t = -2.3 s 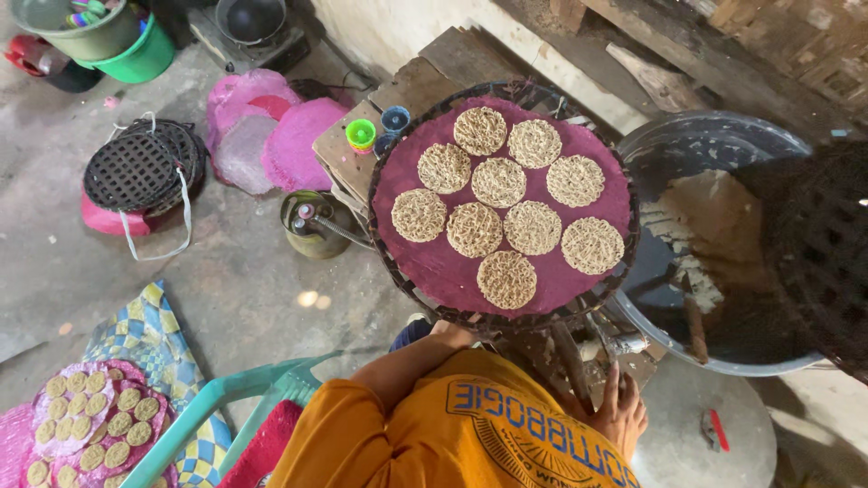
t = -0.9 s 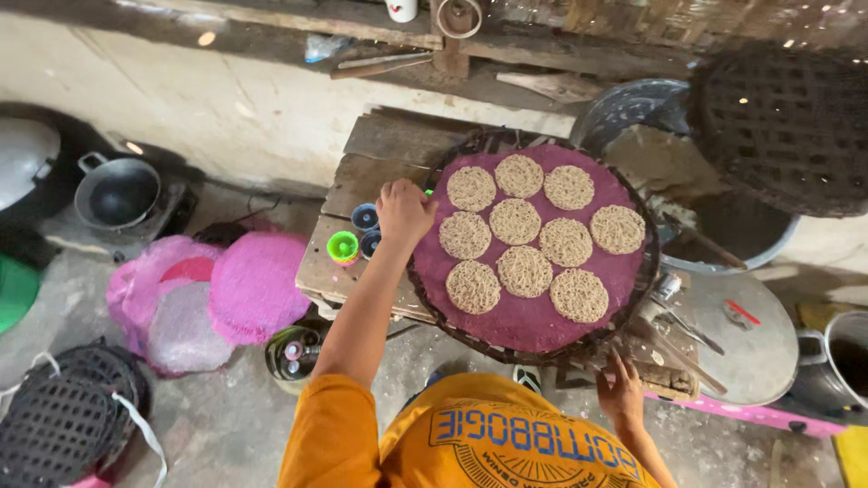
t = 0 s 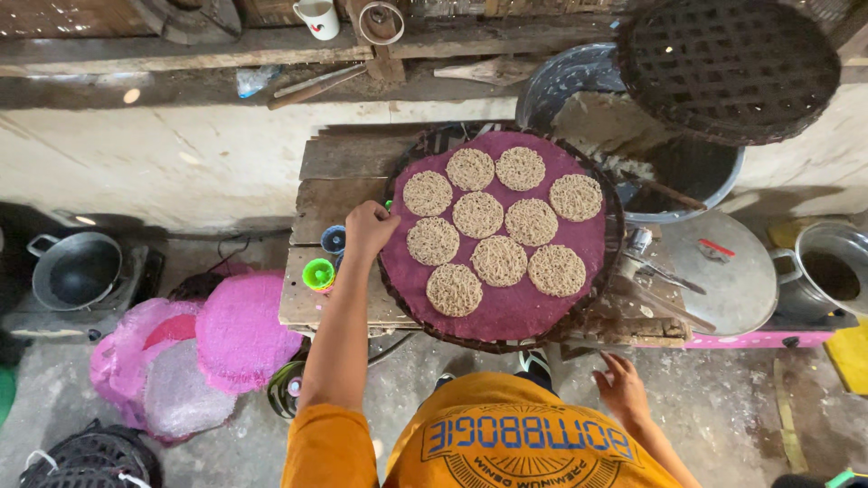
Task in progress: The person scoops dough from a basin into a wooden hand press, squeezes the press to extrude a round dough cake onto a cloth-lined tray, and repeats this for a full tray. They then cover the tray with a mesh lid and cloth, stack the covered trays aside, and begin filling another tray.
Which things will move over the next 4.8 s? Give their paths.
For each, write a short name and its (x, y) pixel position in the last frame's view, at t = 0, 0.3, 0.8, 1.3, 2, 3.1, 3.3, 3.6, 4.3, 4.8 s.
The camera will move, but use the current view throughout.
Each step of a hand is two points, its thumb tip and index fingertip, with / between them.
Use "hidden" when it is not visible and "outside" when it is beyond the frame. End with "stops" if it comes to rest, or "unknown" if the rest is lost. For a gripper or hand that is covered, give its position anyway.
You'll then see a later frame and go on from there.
green plastic mold cup: (319, 274) (319, 274) (319, 274) (319, 274) (319, 274) (314, 282) (300, 272) (448, 259) (497, 328) (495, 324)
yellow plastic mold cup: hidden hidden hidden hidden hidden hidden hidden hidden (414, 262) (533, 245)
left hand: (402, 212)/(387, 213) (391, 207)/(367, 197) (302, 307)/(286, 298) (277, 332)/(262, 328) (288, 322)/(274, 318) (341, 268)/(296, 260) (344, 268)/(277, 259) (475, 288)/(430, 207) (443, 290)/(385, 224) (500, 291)/(491, 217)
right hand: (590, 355)/(595, 330) (642, 256)/(664, 221) (586, 217)/(596, 169) (589, 223)/(599, 173) (594, 223)/(606, 168) (637, 226)/(650, 163) (586, 242)/(598, 173) (466, 296)/(448, 231) (503, 365)/(480, 298) (537, 276)/(552, 207)

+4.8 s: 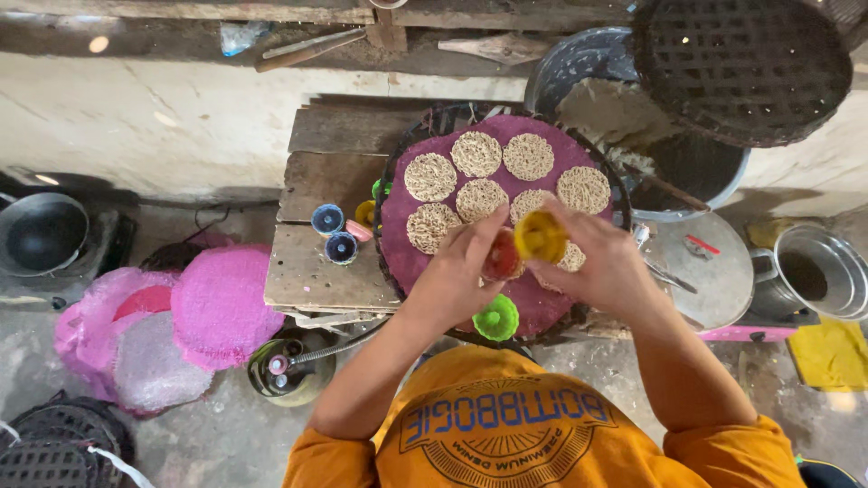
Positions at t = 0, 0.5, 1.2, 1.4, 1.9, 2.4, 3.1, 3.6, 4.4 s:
woven tray with purple cloth and dough cakes: (502, 217) (502, 217) (502, 217) (502, 217) (502, 217) (502, 217) (507, 227) (510, 223) (434, 142)
green plastic mold cup: (495, 319) (495, 319) (495, 319) (495, 319) (495, 319) (495, 319) (495, 319) (495, 319) (399, 225)
yellow plastic mold cup: (540, 237) (604, 236) (600, 235) (600, 235) (600, 235) (600, 235) (600, 235) (600, 235) (574, 135)
brown plastic mold cup: (499, 255) (443, 234) (517, 121) (516, 113) (515, 121) (510, 122) (510, 122) (510, 122) (445, 22)
pink plastic mold cup: hidden hidden (419, 228) (364, 222) (388, 201) (399, 194) (399, 194) (399, 194) (286, 94)
left hand: (499, 281)/(497, 205) (460, 264)/(423, 186) (442, 249)/(391, 185) (395, 236)/(319, 189) (413, 212)/(357, 165) (407, 230)/(355, 189) (415, 285)/(376, 259) (411, 288)/(401, 263) (263, 228)/(253, 206)
right hand: (538, 268)/(558, 198) (583, 255)/(617, 193) (493, 137)/(509, 106) (495, 119)/(513, 84) (498, 126)/(523, 70) (650, 184)/(674, 155) (633, 259)/(616, 255) (631, 279)/(631, 256) (592, 194)/(584, 170)

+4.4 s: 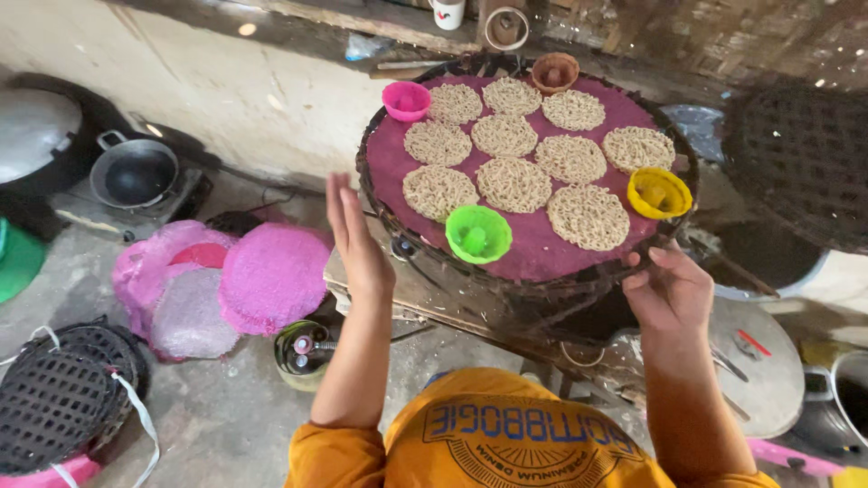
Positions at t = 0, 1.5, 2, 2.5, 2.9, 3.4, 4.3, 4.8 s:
woven tray with purple cloth and dough cakes: (526, 169) (380, 50) (411, 109) (400, 126) (398, 141) (397, 152) (399, 162) (400, 161)
green plastic mold cup: (477, 233) (292, 70) (333, 117) (330, 133) (332, 156) (335, 166) (344, 185) (342, 178)
yellow plastic mold cup: (658, 192) (434, 94) (443, 153) (432, 170) (431, 183) (430, 194) (434, 206) (435, 199)
brown plastic mold cup: (553, 72) outside (478, 84) (466, 105) (461, 113) (457, 125) (453, 134) (453, 132)
pink plastic mold cup: (406, 100) outside (380, 58) (376, 78) (370, 93) (371, 105) (369, 118) (368, 116)
stack of mold cups with blue top: (399, 217) (399, 217) (399, 217) (399, 226) (413, 234) (431, 244) (461, 270) (460, 267)
salmon plastic mold cup: (425, 235) (425, 235) (425, 235) (433, 244) (440, 251) (443, 290) stops
left hand: (354, 208)/(347, 188) (367, 124)/(359, 109) (383, 165)/(387, 159) (381, 176)/(384, 170) (385, 196)/(386, 185) (386, 206)/(384, 197) (396, 219)/(393, 207) (393, 212)/(394, 201)
right hand: (657, 254)/(653, 230) (554, 149)/(535, 132) (579, 218)/(563, 206) (402, 269)/(392, 228) (426, 277)/(403, 246) (422, 274)/(426, 236) (464, 293)/(462, 258) (460, 275)/(467, 229)

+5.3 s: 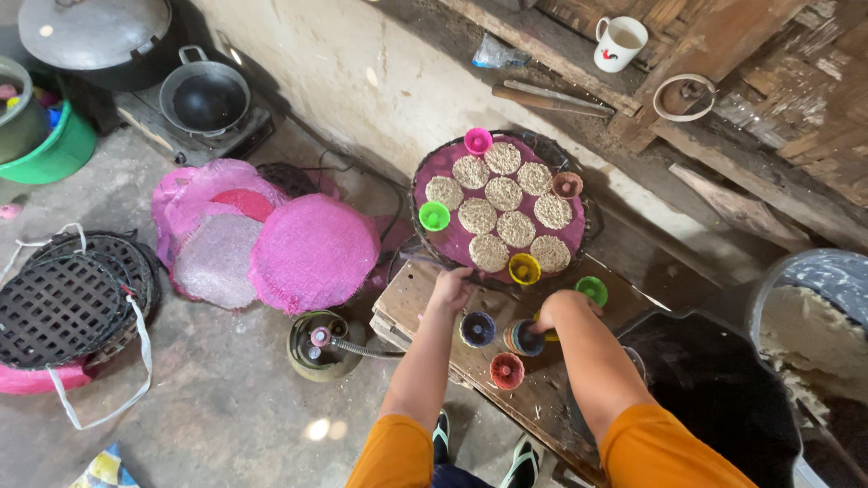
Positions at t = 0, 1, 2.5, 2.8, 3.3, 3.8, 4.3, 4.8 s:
dark woven bamboo tray: hidden outside outside (653, 320) (651, 367) (656, 362) hidden hidden
left hand: (476, 255)/(476, 238) (439, 274)/(440, 277) (471, 360)/(473, 345) (499, 370)/(497, 347) (537, 382)/(514, 356) (354, 394)/(352, 378) (253, 445)/(257, 430) (207, 384)/(211, 375)
right hand: (521, 339)/(552, 315) outside outside (771, 374)/(766, 357) (751, 383)/(729, 370) unknown

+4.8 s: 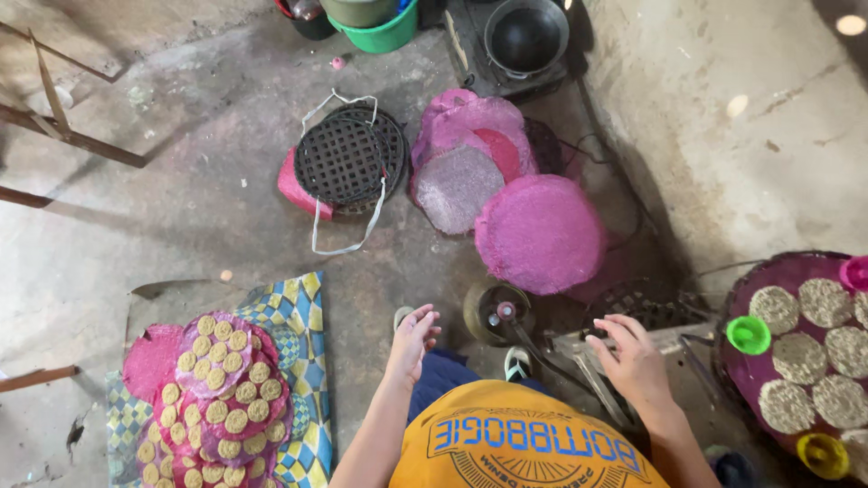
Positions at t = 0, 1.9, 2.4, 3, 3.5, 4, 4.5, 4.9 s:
stack of pink and grey round cloths: (464, 167) (472, 183) (474, 181) (456, 162) (542, 217) (540, 243) stops
dark red round cloth: hidden hidden hidden hidden (555, 205) (548, 236) stops
left hand: (435, 306)/(435, 296) (452, 182)/(409, 164) (455, 171)/(451, 163) (445, 133)/(447, 115) (589, 257)/(611, 247) (579, 287)/(599, 261) (464, 211)/(464, 239) (468, 231)/(440, 223)

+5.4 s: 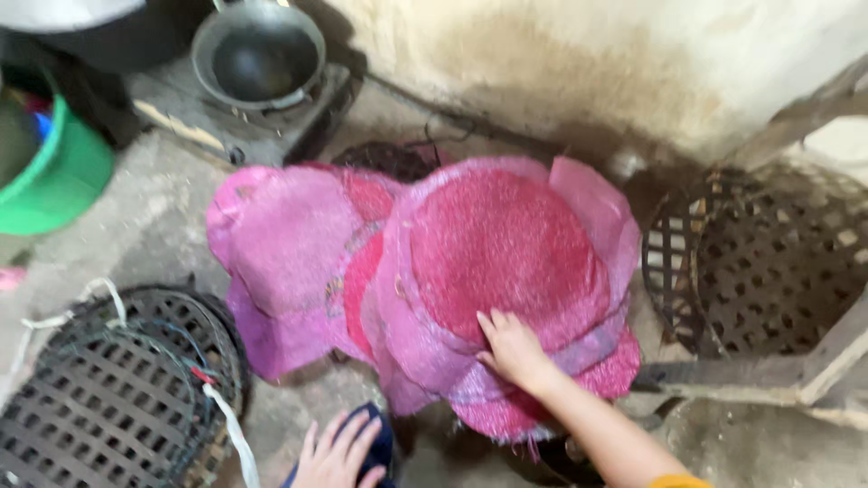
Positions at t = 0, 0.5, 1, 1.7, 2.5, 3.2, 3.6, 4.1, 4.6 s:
dark red round cloth: (505, 258) (554, 232) (610, 328) hidden hidden outside hidden hidden hidden
left hand: (389, 463)/(383, 413) outside/(393, 432) outside outside unknown
right hand: (472, 353)/(476, 305) (575, 268)/(568, 249) (539, 340)/(561, 345) unknown

